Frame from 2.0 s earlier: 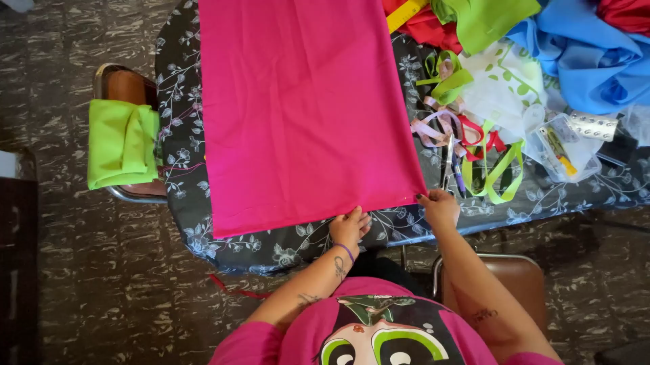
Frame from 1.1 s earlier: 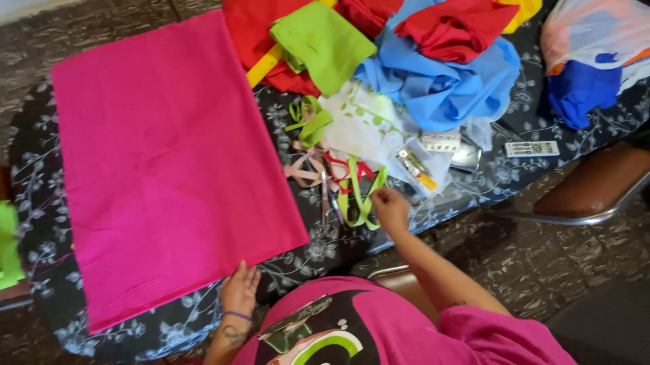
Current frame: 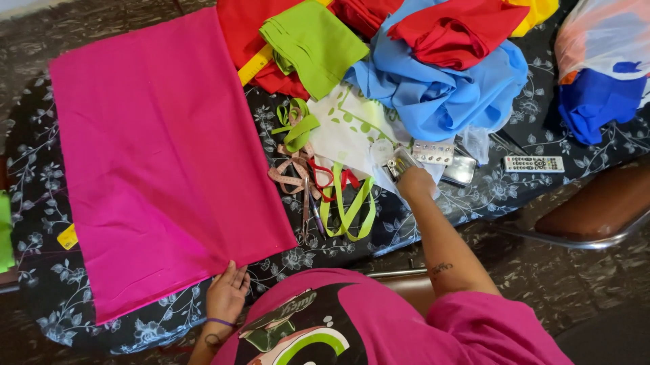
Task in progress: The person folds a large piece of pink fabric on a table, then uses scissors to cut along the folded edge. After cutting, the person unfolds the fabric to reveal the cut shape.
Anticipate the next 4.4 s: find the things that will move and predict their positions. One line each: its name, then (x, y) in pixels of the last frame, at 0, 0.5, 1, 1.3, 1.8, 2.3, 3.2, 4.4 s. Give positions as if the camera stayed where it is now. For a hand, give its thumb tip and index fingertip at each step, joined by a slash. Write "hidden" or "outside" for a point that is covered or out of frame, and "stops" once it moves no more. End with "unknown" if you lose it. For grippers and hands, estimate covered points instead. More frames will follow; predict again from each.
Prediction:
large pink fabric: (165, 160) (164, 162) (163, 163) (162, 163) (159, 165) (167, 166) (170, 173) (178, 171)
left hand: (234, 264)/(232, 264) (236, 260)/(233, 265) (237, 259)/(235, 264) (235, 259)/(233, 264) (235, 258)/(229, 272) (240, 258)/(238, 264) (243, 259)/(241, 265) (245, 256)/(245, 259)
right hand: (407, 184)/(408, 186) (413, 175)/(413, 185) (409, 181)/(412, 184) (405, 172)/(400, 173) (397, 171)/(400, 174) (399, 169)/(405, 171) (369, 174)/(366, 170) (255, 254)/(249, 253)

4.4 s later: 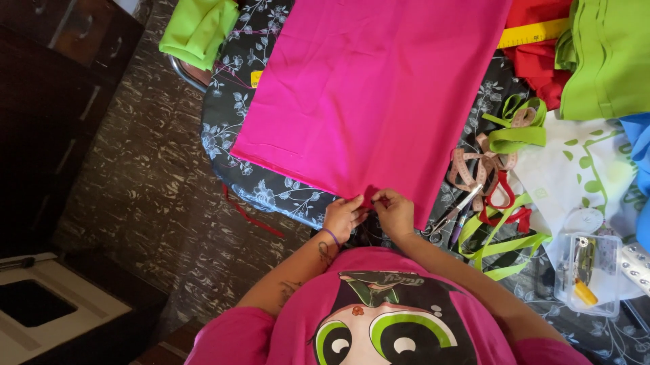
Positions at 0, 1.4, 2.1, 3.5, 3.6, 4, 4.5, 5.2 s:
large pink fabric: (376, 83) (373, 77) (370, 66) (372, 58) stops
left hand: (365, 196)/(358, 196) (338, 182)/(338, 186) (322, 178)/(325, 182) (335, 174)/(335, 173) (335, 174)/(335, 172) (331, 174)/(332, 175) stops
right hand: (377, 202)/(374, 198) (375, 196)/(373, 188) (377, 191)/(377, 183) (596, 259)/(583, 264) (589, 254)/(580, 258) (602, 254)/(593, 255) (590, 254)/(581, 256) (602, 239)/(594, 249)

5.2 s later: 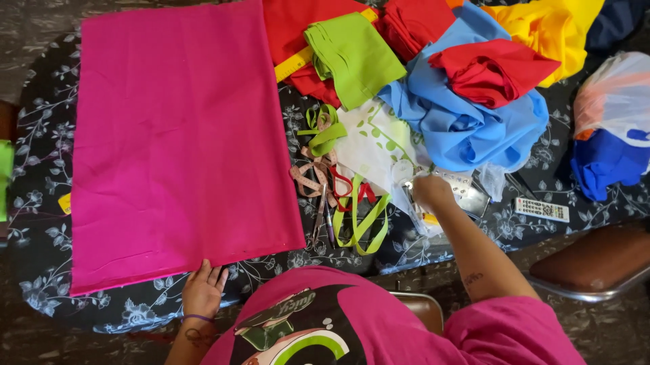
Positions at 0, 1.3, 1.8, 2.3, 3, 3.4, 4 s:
large pink fabric: (181, 142) (193, 150) (193, 146) (199, 154) stops
left hand: (205, 262)/(205, 263) (213, 263)/(213, 263) (186, 264)/(192, 267) (182, 264)/(186, 267) stops
right hand: (423, 188)/(422, 198) (378, 159)/(380, 157) (244, 253)/(236, 251) (203, 267)/(201, 261) (203, 264)/(198, 261) (206, 261)/(201, 260) (196, 267)/(195, 259)

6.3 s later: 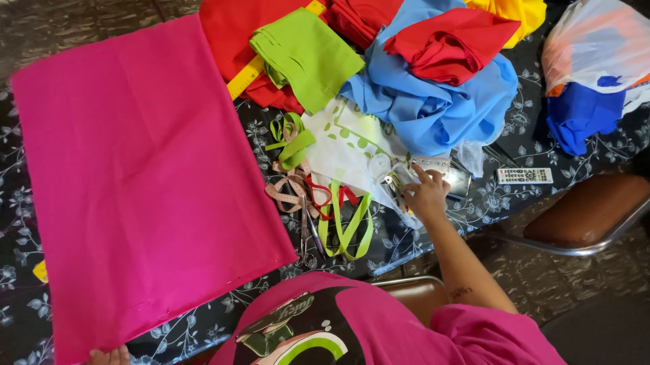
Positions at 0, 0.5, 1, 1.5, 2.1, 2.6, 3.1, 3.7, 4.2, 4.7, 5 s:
large pink fabric: hidden hidden (155, 176) (166, 165) (165, 162) (172, 173) (169, 184) (164, 193) (158, 187) (153, 187) (147, 190)
right hand: (407, 193)/(404, 192) (405, 191)/(397, 191) (379, 157)/(367, 147) (373, 150)/(366, 152) (365, 152)/(365, 143) (268, 220)/(265, 214) (172, 322)/(167, 316) (166, 316)/(160, 314) (166, 320)/(162, 315) (160, 321)/(156, 312) (161, 322)/(156, 312)

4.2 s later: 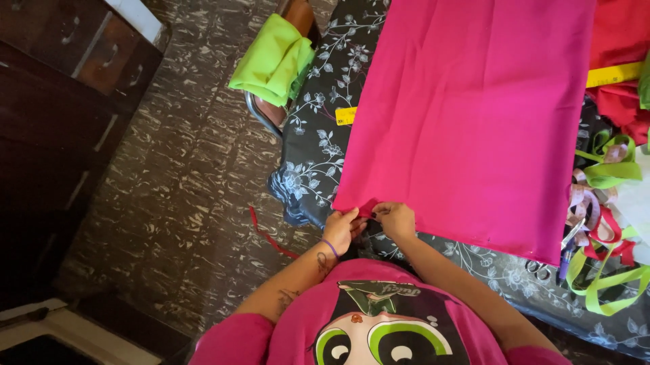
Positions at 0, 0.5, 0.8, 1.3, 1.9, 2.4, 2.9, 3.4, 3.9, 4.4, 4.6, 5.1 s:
large pink fabric: (472, 117) (468, 114) (468, 113) (471, 107) (500, 112) (510, 120) (513, 112) (553, 42) (575, 39) (580, 66) (589, 62) (591, 65)
left hand: (359, 208)/(356, 206) (362, 210)/(358, 205) (349, 199)/(344, 195) (346, 191)/(339, 187) (388, 197)/(388, 195) (450, 221)/(448, 223) (450, 183)/(457, 179) (519, 94)/(538, 76) (538, 58)/(542, 63) (567, 52)/(569, 49) (578, 52)/(578, 49) (581, 54)/(580, 52)
right hand: (376, 217)/(374, 211) (375, 214)/(374, 205) (380, 217)/(379, 206) (477, 222)/(486, 214) (534, 220)/(544, 217) (460, 202)/(456, 204) (470, 200)/(475, 200) (546, 159)/(551, 153) outside outside outside outside

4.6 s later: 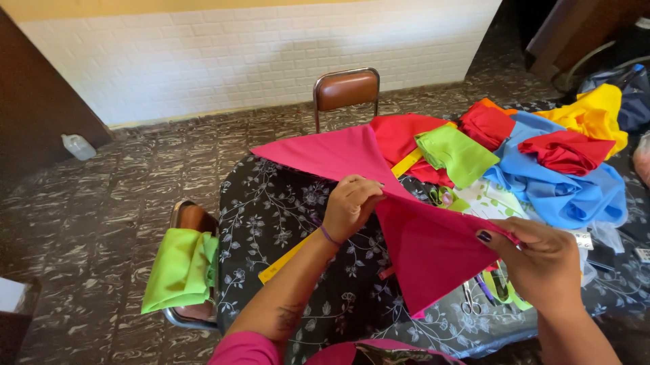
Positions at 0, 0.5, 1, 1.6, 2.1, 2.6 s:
large pink fabric: (391, 200) (393, 198) (390, 195) (393, 201) (410, 199) (448, 234)
left hand: (383, 195)/(382, 193) (386, 194)/(385, 192) (384, 198)/(374, 201) (385, 213)/(380, 209) (361, 194)/(363, 189) (354, 199)/(346, 201)
right hand: (488, 233)/(483, 224) (492, 230)/(488, 217) (501, 226)/(499, 215) (521, 229)/(518, 221) (569, 235)/(554, 227) (623, 232)/(623, 224)

